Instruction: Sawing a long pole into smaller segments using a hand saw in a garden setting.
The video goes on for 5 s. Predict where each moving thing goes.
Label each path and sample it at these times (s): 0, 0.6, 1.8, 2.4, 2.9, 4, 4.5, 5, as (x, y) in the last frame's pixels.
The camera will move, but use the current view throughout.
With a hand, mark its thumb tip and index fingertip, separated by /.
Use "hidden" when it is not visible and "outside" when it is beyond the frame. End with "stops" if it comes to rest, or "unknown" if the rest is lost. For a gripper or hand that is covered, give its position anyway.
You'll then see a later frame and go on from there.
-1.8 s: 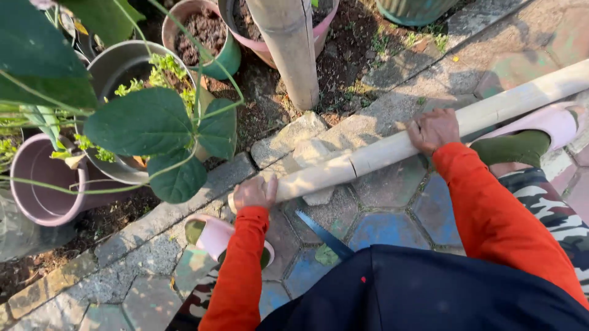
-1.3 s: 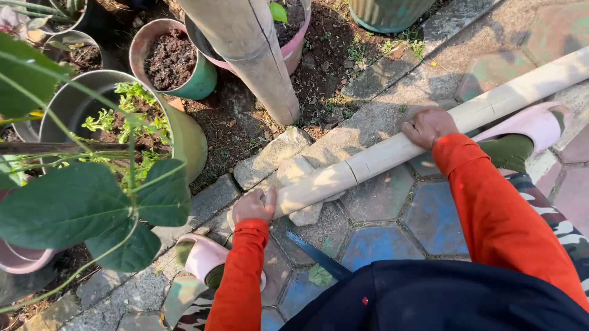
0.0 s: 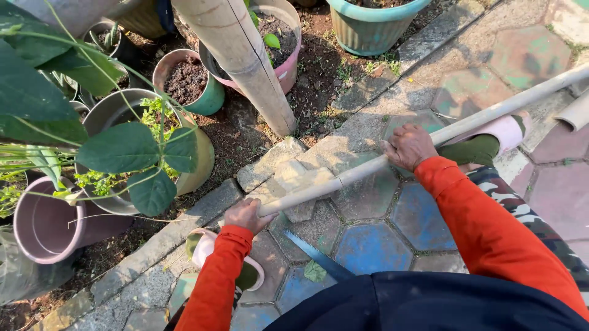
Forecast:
long split bamboo pole: (405, 153) (410, 140) (404, 147) (406, 143) (432, 130) (420, 138) (485, 110) (415, 131)
left hand: (278, 214)/(258, 205) (273, 214)/(257, 198) (275, 205)/(262, 210) (274, 203)/(262, 209) (274, 202)/(262, 206) (223, 197)/(232, 189) (394, 161)/(397, 134) (219, 217)/(214, 212)
right hand: (382, 143)/(395, 146) (382, 147)/(385, 136) (368, 137)/(375, 147) (366, 137)/(375, 145) (364, 136)/(375, 143) (352, 159)/(366, 146) (366, 156)/(372, 135) (360, 192)/(366, 161)

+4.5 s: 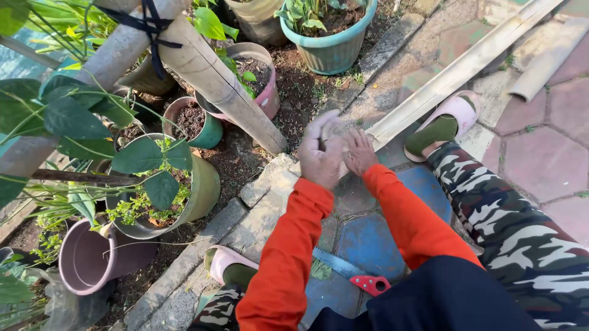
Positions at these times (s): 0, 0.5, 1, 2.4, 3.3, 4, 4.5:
long split bamboo pole: (433, 94) (383, 124) (385, 127) (394, 122) (394, 131) (366, 67) (366, 67)
short bamboo segment: hidden hidden hidden hidden hidden (224, 280) outside
hand saw with red and black handle: (352, 272) (352, 272) (352, 272) (352, 272) (352, 272) (352, 272) (351, 260)
left hand: (335, 135)/(331, 114) (224, 228)/(220, 225) (239, 229)/(220, 228) (274, 229)/(257, 214) (313, 289)/(317, 298) (235, 307)/(250, 301) outside
right hand: (343, 153)/(346, 134) (342, 184)/(341, 155) (344, 182)/(341, 152) (353, 156)/(344, 126) (404, 135)/(394, 140) (343, 161)/(331, 153) (375, 283)/(357, 253)

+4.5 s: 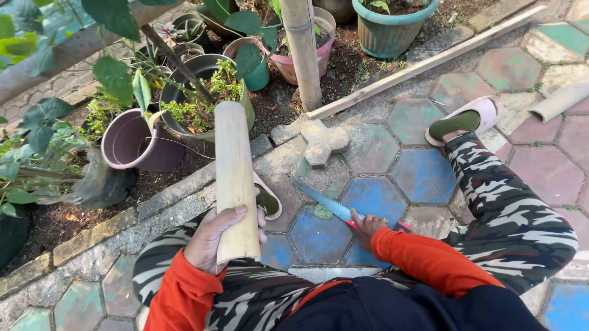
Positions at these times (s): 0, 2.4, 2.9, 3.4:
short bamboo segment: (236, 180) hidden hidden (339, 163)
hand saw with red and black handle: (348, 216) (363, 98) stops

